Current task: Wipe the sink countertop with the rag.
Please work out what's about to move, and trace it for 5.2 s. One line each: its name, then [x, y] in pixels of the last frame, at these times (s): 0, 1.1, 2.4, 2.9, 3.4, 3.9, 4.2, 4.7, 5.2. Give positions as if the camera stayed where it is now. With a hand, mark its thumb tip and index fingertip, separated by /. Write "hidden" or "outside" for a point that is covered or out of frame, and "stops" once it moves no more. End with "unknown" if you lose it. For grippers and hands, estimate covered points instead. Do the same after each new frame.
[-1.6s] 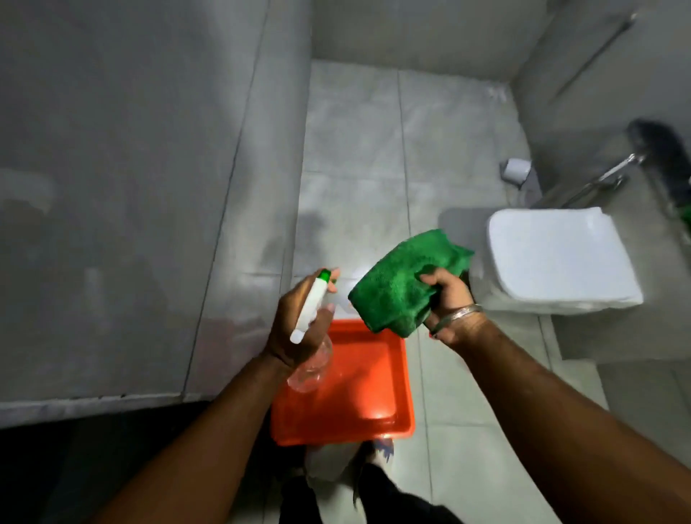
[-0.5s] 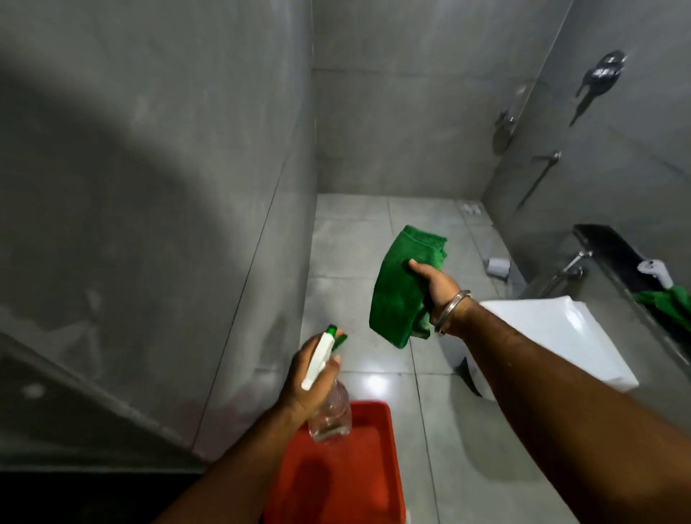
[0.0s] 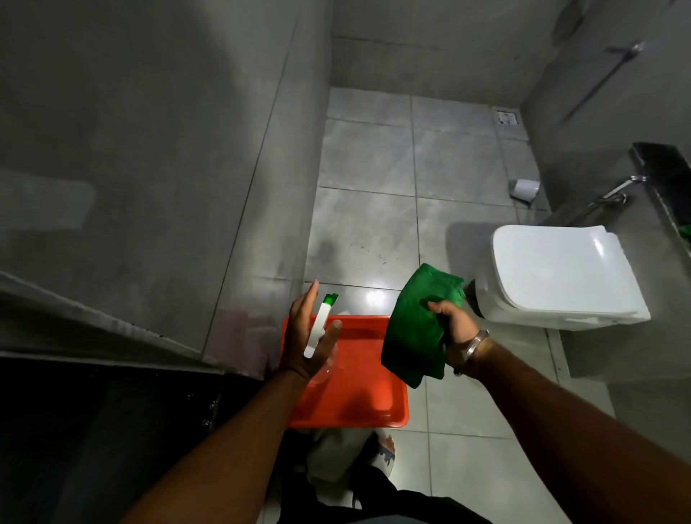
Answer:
green rag: [419, 324] [130, 494] [70, 391] [13, 395] outside [111, 395] [80, 393] [159, 453] [161, 520]
left hand: [339, 319]/[317, 283] [62, 467]/[75, 442] outside outside outside outside outside outside outside
right hand: [426, 309]/[412, 308] [171, 520]/[153, 512] [61, 430]/[50, 392] [3, 431]/outside outside [91, 429]/[90, 384] [70, 425]/[52, 385] [182, 496]/[153, 462] outside

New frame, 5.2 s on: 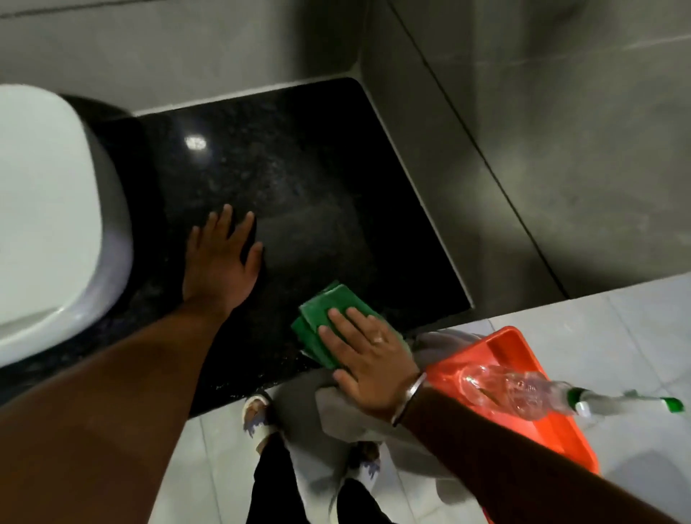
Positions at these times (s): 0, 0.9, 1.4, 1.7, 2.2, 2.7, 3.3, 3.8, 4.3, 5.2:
green rag: [343, 327] [282, 339] [264, 354] [223, 377] [32, 440] outside outside outside outside outside
left hand: [256, 246]/[245, 217] [259, 246]/[253, 219] [256, 246]/[256, 220] [189, 317]/[199, 280] outside outside outside outside outside outside
right hand: [337, 377]/[326, 329] [262, 380]/[276, 330] [248, 391]/[261, 340] [224, 420]/[229, 371] [25, 475]/[84, 402] outside outside outside outside outside

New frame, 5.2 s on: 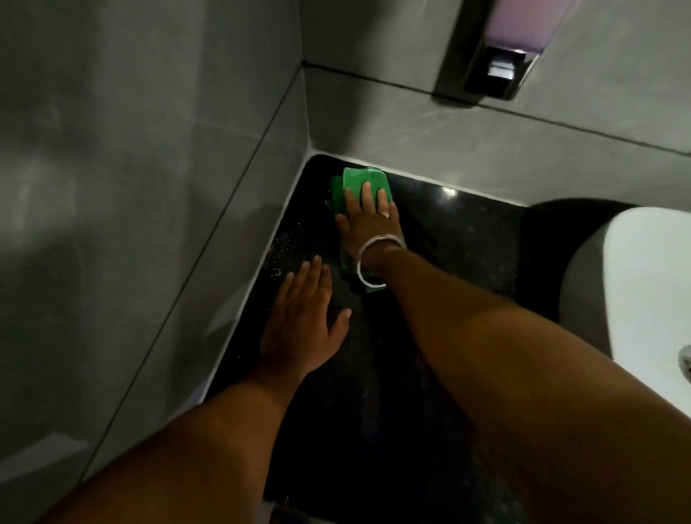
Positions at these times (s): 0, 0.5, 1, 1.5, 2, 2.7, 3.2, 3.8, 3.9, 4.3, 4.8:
green rag: [362, 216] [373, 229] [363, 199] [320, 230] [288, 325] [248, 437] [300, 435] [250, 414] [238, 455] [265, 502] [244, 482]
left hand: [345, 310]/[322, 268] [346, 282]/[323, 249] [381, 196]/[350, 169] [342, 227]/[306, 201] [314, 325]/[276, 289] [264, 455]/[229, 404] [330, 470]/[293, 418] [257, 441]/[233, 393] [257, 473]/[214, 435] [282, 494]/[238, 480] [286, 471]/[226, 469]
right hand: [341, 217]/[350, 190] [417, 256]/[424, 227] [421, 258]/[424, 226] [411, 262]/[423, 228] [413, 263]/[425, 227] [409, 261]/[427, 227] [407, 259]/[427, 226] stops

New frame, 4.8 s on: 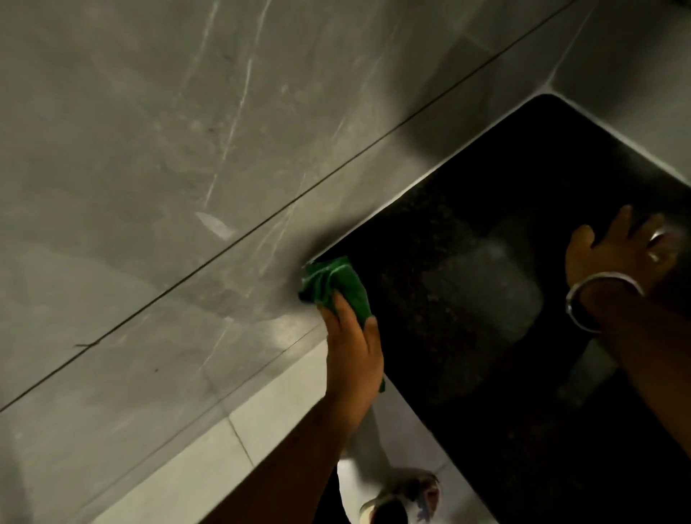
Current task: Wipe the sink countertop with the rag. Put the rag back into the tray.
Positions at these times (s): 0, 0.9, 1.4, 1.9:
green rag: [343, 303] [432, 340] outside outside
left hand: [373, 317]/[336, 288] [419, 352]/[404, 309] outside outside
right hand: [582, 232]/[624, 219] [446, 337]/[466, 330] outside unknown

